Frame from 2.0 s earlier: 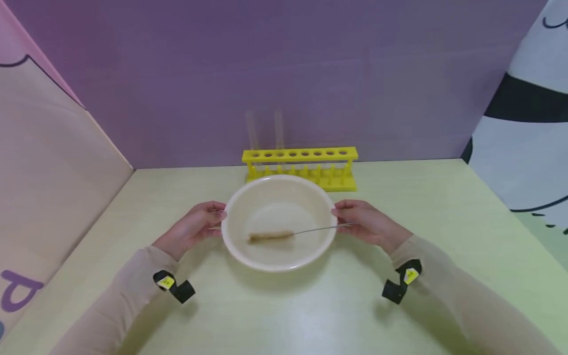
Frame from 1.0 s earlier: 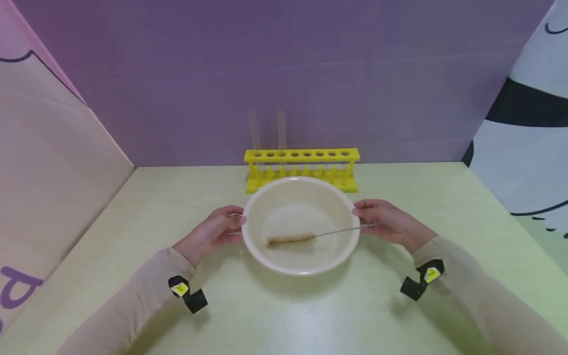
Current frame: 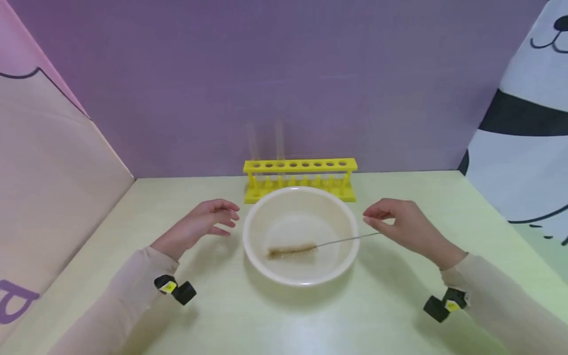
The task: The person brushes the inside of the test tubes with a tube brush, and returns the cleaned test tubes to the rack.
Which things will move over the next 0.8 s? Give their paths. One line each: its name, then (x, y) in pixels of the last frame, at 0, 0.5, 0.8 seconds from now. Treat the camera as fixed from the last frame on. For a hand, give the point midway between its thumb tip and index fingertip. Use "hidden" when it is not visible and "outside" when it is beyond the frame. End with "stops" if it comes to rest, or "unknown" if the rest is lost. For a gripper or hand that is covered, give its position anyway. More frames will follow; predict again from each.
left hand: (239, 213) (235, 203) (235, 194)
right hand: (365, 221) (357, 239) (362, 241)

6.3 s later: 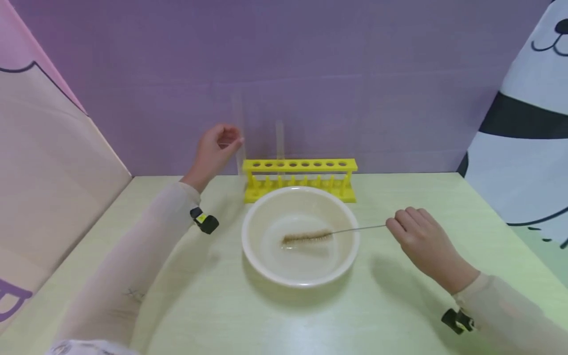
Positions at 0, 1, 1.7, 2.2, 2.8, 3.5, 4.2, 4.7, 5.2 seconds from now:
wire-handled tube brush: (335, 233) (349, 227) (356, 220) (366, 210) (365, 204) (363, 201) stops
clear glass test tube: (240, 135) (241, 169) (243, 194) (245, 205) (249, 211) (251, 216) (253, 214) stops
left hand: (243, 136) (248, 176) (250, 196) (250, 209) (253, 215) (256, 218) (258, 221) stops
right hand: (398, 224) (413, 214) (420, 204) (437, 196) (437, 189) stops

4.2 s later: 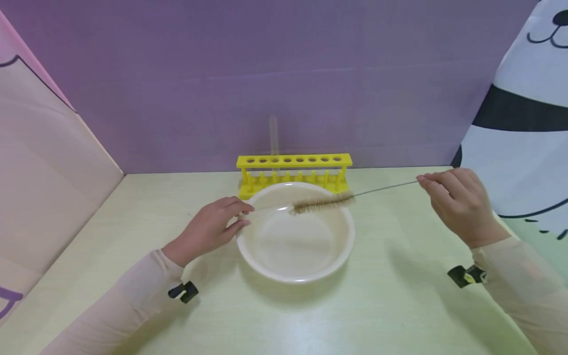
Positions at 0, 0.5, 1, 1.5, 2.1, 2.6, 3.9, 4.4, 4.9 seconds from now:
wire-handled tube brush: (356, 195) (357, 195) (357, 195) (356, 195) (356, 196) (355, 195) (352, 193) (347, 194) (342, 196)
right hand: (426, 181) (429, 181) (430, 181) (427, 181) (427, 181) (425, 181) (423, 183) (418, 183) (410, 191)

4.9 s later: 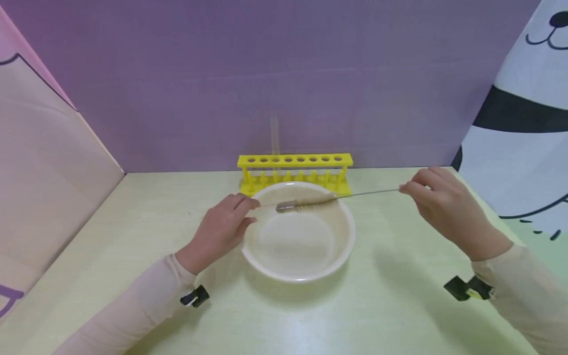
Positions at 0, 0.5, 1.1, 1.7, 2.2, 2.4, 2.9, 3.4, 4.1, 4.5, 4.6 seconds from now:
wire-handled tube brush: (340, 197) (334, 198) (331, 201) (329, 201) (330, 198) (329, 199) (327, 196) (325, 197) (323, 200) (321, 205) (321, 205)
clear glass test tube: (253, 209) (252, 209) (255, 211) (257, 210) (262, 210) (263, 209) (266, 209) (267, 208) (268, 209) stops
left hand: (258, 214) (258, 214) (261, 214) (264, 213) (269, 213) (271, 213) (275, 211) (276, 210) (277, 208) (281, 210) (281, 210)
right hand: (407, 193) (399, 195) (396, 200) (395, 201) (395, 196) (395, 196) (394, 194) (392, 196) (389, 201) (386, 206) (385, 207)

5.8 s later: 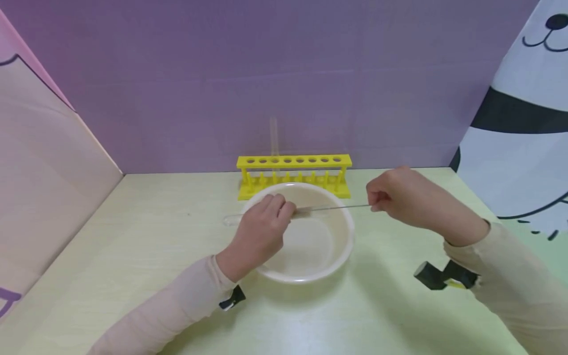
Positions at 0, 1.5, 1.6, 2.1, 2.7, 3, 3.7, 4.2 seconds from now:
wire-handled tube brush: (310, 210) (299, 215) (299, 215) (296, 215) (294, 216) stops
right hand: (374, 211) (359, 213) (358, 213) (354, 213) (353, 217) (355, 215) stops

